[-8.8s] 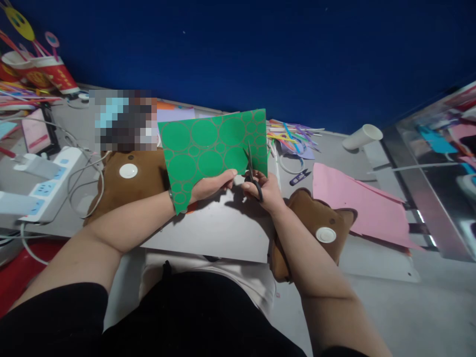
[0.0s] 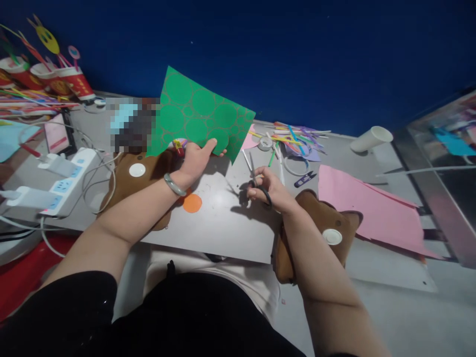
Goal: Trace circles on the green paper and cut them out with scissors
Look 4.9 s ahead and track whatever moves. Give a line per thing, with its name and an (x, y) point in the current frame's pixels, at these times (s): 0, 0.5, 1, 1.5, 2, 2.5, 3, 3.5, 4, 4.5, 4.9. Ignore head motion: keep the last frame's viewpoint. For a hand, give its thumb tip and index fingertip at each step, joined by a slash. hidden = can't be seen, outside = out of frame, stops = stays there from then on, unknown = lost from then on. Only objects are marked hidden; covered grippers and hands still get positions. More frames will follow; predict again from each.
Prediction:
green paper with traced circles: (199, 117) (214, 116) (226, 125) (222, 121) (222, 119) (224, 125) (227, 126) (225, 127) (225, 127) (228, 126) (229, 123)
left hand: (218, 139)/(210, 155) (227, 149)/(224, 157) (237, 158)/(229, 162) (242, 156)/(231, 169) (239, 159)/(233, 167) (241, 161)/(232, 172) (243, 161)/(233, 173) (245, 162)/(235, 173) (244, 163)/(237, 172) (246, 169)/(241, 177) (247, 169)/(241, 178)
right hand: (243, 193)/(252, 177) (236, 194)/(249, 183) (240, 185)/(250, 180) (243, 182)/(250, 178) (244, 183)/(246, 180) (248, 185)/(249, 181) (251, 186)/(251, 181) (252, 186)/(250, 182) (252, 188)/(250, 182) (251, 188)/(249, 180) (247, 192)/(249, 180)

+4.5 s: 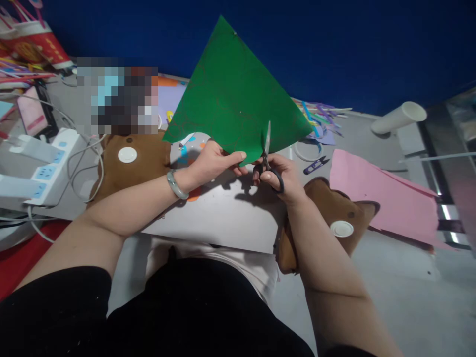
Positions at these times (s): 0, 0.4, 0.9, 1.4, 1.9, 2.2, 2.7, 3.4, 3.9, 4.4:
left hand: (252, 154)/(246, 163) (253, 153)/(246, 164) (253, 154)/(247, 162) (256, 149)/(243, 164) (253, 141)/(239, 159) (253, 139)/(235, 159) (251, 139)/(238, 161) (246, 142)/(237, 163) (243, 144)/(234, 166) (247, 150)/(234, 169)

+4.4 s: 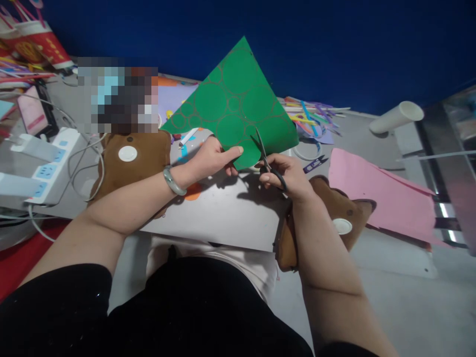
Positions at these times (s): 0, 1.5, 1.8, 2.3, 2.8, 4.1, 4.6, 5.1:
green paper with traced circles: (238, 104) (241, 100) (242, 100) (245, 103) (248, 100) (260, 83) (261, 86) (262, 89)
black-handled scissors: (267, 164) (268, 163) (267, 164) (266, 165) (267, 165) (260, 159) stops
left hand: (246, 148)/(233, 168) (246, 144)/(235, 164) (250, 146)/(232, 167) (247, 150)/(230, 171) (248, 149)/(227, 168) (258, 146)/(242, 156) stops
right hand: (254, 180)/(258, 169) (257, 181)/(260, 169) (255, 181)/(258, 170) (256, 183)/(259, 170) (258, 182)/(260, 171) (248, 174)/(254, 165) (244, 180)/(250, 166) (245, 180)/(251, 166)

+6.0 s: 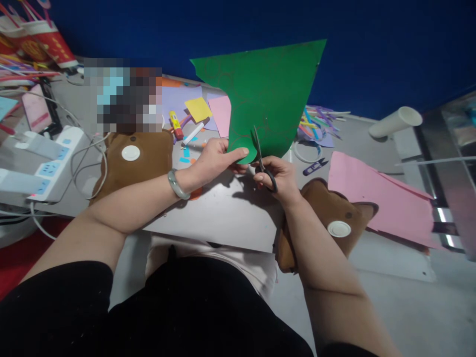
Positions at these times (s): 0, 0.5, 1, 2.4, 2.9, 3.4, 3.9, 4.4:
green paper with traced circles: (265, 93) (264, 94) (266, 93) (270, 93) (273, 92) (276, 93) (277, 93) (280, 94)
left hand: (256, 146)/(243, 159) (257, 147)/(243, 159) (252, 150)/(245, 160) (257, 149)/(244, 158) (258, 149)/(242, 159) (262, 150)/(241, 159) (255, 154)/(247, 161) (255, 159)/(247, 167)
right hand: (249, 176)/(254, 168) (249, 179)/(254, 168) (249, 181)/(253, 168) (254, 179)/(255, 170) (254, 180)/(256, 170) (253, 181)/(256, 171) (252, 187)/(256, 171) (254, 187)/(256, 172)

